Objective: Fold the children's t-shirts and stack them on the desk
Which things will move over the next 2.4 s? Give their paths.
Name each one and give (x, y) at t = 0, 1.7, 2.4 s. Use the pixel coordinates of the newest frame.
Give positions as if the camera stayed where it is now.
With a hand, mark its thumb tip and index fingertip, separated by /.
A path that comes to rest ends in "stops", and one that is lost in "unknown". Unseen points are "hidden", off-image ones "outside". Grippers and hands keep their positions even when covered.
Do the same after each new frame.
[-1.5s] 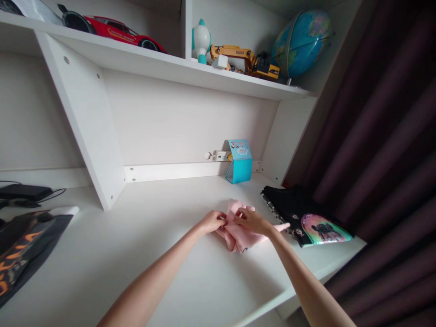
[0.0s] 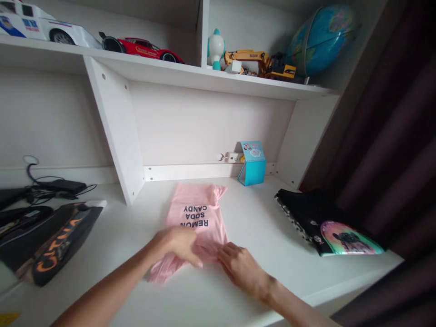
pink t-shirt with lettering: (193, 227) (230, 242) (200, 236)
right hand: (219, 265)/(215, 262) (263, 181)/(257, 183) (229, 214)/(225, 206)

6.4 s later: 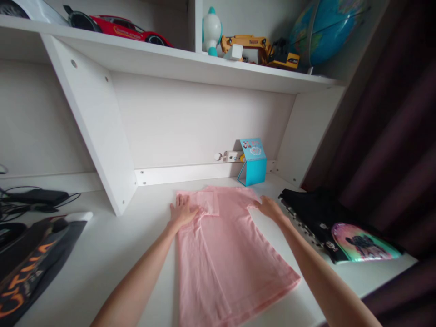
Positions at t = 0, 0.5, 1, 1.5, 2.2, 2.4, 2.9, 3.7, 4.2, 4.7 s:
pink t-shirt with lettering: (223, 253) (226, 252) (210, 261) (211, 260) (215, 255) (211, 250) (209, 250) (210, 255) (214, 261) (225, 291)
left hand: (200, 208)/(189, 197) (190, 202)/(191, 195) (184, 198)/(182, 190) (188, 202)/(189, 192) (201, 208)/(197, 199) (198, 205)/(195, 196) (190, 203)/(186, 195) (191, 202)/(186, 194) (219, 270)/(207, 240) outside/(186, 318)
right hand: (255, 202)/(257, 201) (249, 186)/(251, 187) (185, 227)/(184, 214) (247, 294)/(244, 288) (209, 209)/(205, 199) (202, 200)/(205, 190) (204, 198)/(211, 189) outside/(238, 284) outside/(245, 300) (288, 308)/(278, 309)

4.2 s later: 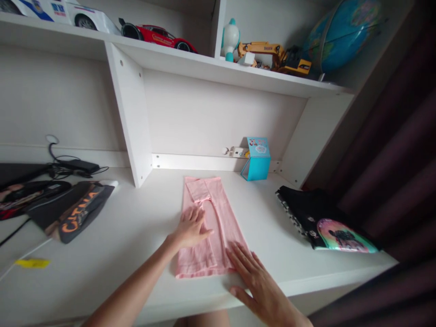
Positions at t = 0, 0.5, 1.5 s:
pink t-shirt with lettering: (210, 225) (214, 237) (211, 213)
left hand: (212, 233)/(207, 213) (180, 256)/(186, 249) (189, 193)/(190, 190)
right hand: (233, 293)/(229, 251) (258, 252)/(251, 254) (225, 192)/(228, 193)

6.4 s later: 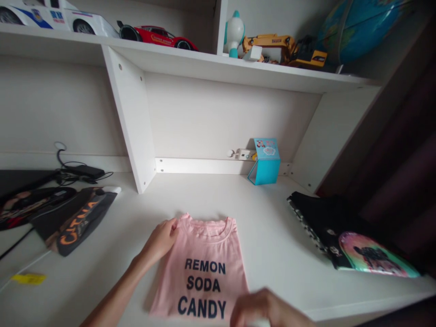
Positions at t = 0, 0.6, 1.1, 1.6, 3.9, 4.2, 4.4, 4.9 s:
pink t-shirt with lettering: (203, 270) (202, 269) (203, 268) (255, 258) (343, 221) stops
dark gray t-shirt with orange print: (76, 218) (76, 218) (76, 218) (76, 218) (209, 197) (223, 207) (224, 212) (221, 229)
left hand: (176, 228)/(180, 225) (175, 221)/(175, 215) (173, 252)/(173, 244) (221, 240)/(225, 218) unknown

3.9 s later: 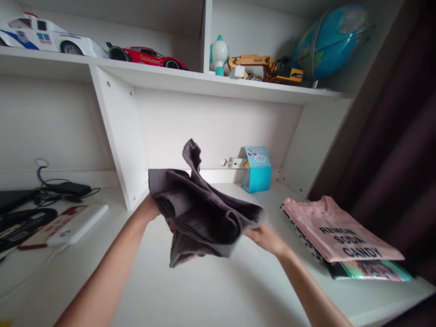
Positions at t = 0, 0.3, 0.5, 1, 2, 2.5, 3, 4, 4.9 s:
dark gray t-shirt with orange print: (201, 213) (216, 225) (217, 229) (216, 246) (216, 272) (211, 223) (222, 220) (210, 243) (205, 242)
right hand: (236, 228)/(229, 210) (236, 229)/(228, 223) (247, 216)/(241, 222) (234, 234)/(223, 217) (254, 276)/(261, 272) (255, 178)/(251, 177) (280, 237)/(270, 232) (237, 205)/(242, 201) (216, 265)/(217, 237)

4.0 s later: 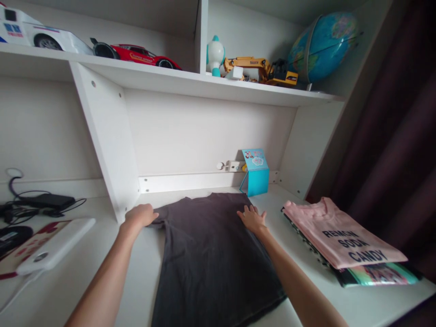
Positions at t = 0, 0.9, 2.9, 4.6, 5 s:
dark gray t-shirt with orange print: (211, 254) (207, 256) (220, 256) (229, 256) (229, 256)
right hand: (238, 211)/(242, 207) (221, 283)/(219, 250) unknown

